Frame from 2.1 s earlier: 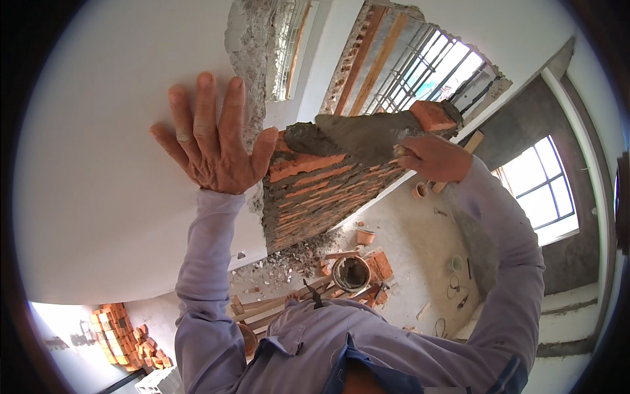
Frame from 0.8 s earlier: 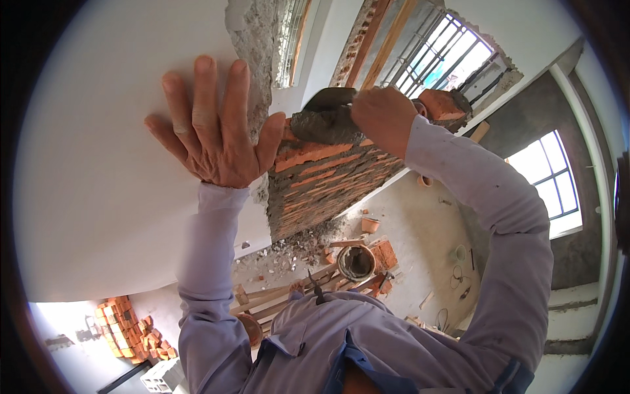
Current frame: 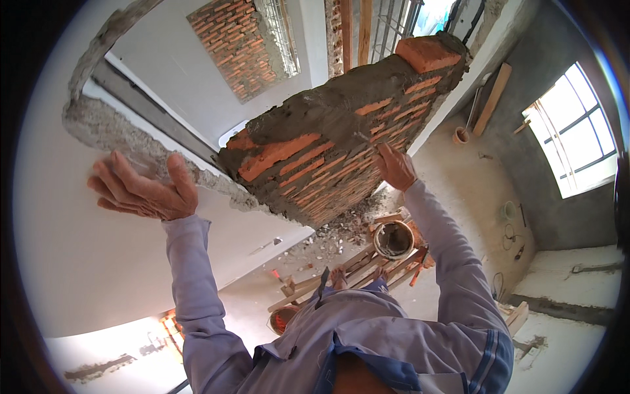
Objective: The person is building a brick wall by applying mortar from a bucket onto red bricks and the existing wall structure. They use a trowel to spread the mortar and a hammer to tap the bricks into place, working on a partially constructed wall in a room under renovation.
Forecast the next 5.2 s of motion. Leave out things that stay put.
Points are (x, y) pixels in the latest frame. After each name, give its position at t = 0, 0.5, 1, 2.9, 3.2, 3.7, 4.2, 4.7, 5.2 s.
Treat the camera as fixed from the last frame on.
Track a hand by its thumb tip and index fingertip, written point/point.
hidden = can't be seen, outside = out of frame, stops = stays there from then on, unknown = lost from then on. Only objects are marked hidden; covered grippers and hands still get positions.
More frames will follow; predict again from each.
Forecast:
metal masonry trowel: (342, 122) (421, 184) (410, 241) (389, 180) (283, 118) (280, 116) (271, 119) (256, 119) (215, 161)
left hand: (175, 154)/(115, 149) (164, 146)/(96, 163) (215, 203)/(182, 188) (166, 195)/(110, 164) (181, 204)/(125, 158) (180, 228)/(127, 169) (179, 229)/(127, 167) (173, 235)/(121, 171) (154, 238)/(108, 165)
right hand: (377, 156)/(381, 149) (427, 214)/(429, 214) (415, 257)/(416, 255) (441, 216)/(451, 208) (345, 130)/(335, 122) (340, 131)/(319, 111) (338, 151)/(321, 128) (281, 189)/(283, 158) (213, 252)/(222, 213)

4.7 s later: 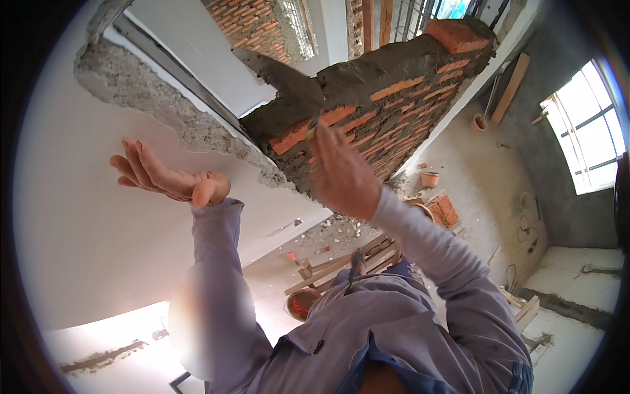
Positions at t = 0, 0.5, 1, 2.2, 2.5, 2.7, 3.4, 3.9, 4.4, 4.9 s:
metal masonry trowel: (290, 87) (242, 132) (334, 178) (439, 227) (425, 235) (411, 237) (416, 228) (440, 208) (325, 71) (312, 85)
left hand: (200, 209)/(138, 137) (177, 213)/(123, 130) (190, 209)/(137, 129) (193, 199)/(162, 183) (349, 306)/(344, 288) (369, 317)/(362, 296) (363, 309)/(360, 293) (275, 211)/(227, 205) (198, 190)/(138, 166) (200, 213)/(137, 179)
right hand: (317, 161)/(320, 128) (238, 230)/(249, 188) (361, 248)/(361, 224) (446, 246)/(448, 246) (428, 249)/(429, 249) (415, 249)/(417, 252) (413, 246)/(413, 249) (465, 238)/(467, 236) (404, 99)/(397, 78) (376, 93)/(383, 89)

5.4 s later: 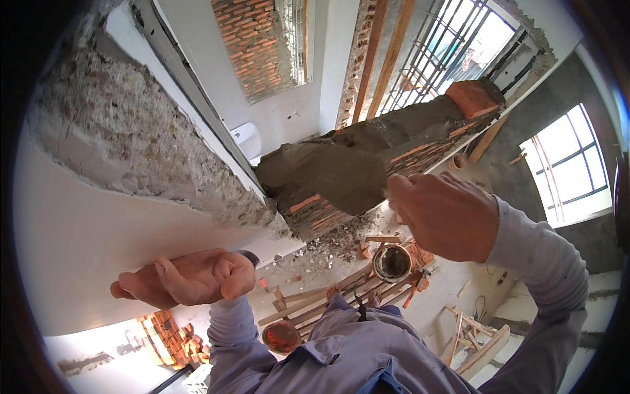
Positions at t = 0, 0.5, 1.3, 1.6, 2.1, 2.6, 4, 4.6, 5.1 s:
metal masonry trowel: (343, 177) (356, 188) (368, 172) (430, 144) (290, 140) (421, 94) (401, 258) (426, 295) (436, 275)
left hand: (232, 303)/(149, 251) (229, 301)/(151, 245) (225, 295)/(157, 230) (231, 291)/(164, 224) (228, 267)/(171, 206) (219, 263)/(159, 210) (370, 278)/(368, 271) (411, 241)/(407, 234) (416, 237)/(407, 237)
right hand: (417, 220)/(412, 204) (423, 227)/(423, 214) (432, 211)/(430, 197) (481, 179)/(475, 166) (368, 144)/(358, 132) (466, 106)/(463, 103) (398, 278)/(400, 278) (408, 301)/(411, 302) (428, 285)/(428, 290)

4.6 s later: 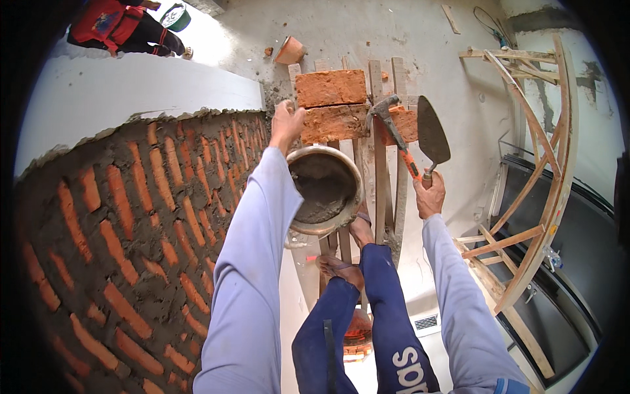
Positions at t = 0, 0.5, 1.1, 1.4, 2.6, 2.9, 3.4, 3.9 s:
metal masonry trowel: (432, 135) (406, 96) (388, 93) (392, 93) hidden hidden hidden outside
left hand: (300, 108)/(286, 104) (305, 79)/(302, 91) (310, 71)/(310, 81) (333, 73)/(325, 75) unknown
right hand: (416, 182)/(424, 173) (416, 135)/(425, 138) (410, 116)/(420, 115) (409, 122)/(420, 124) unknown

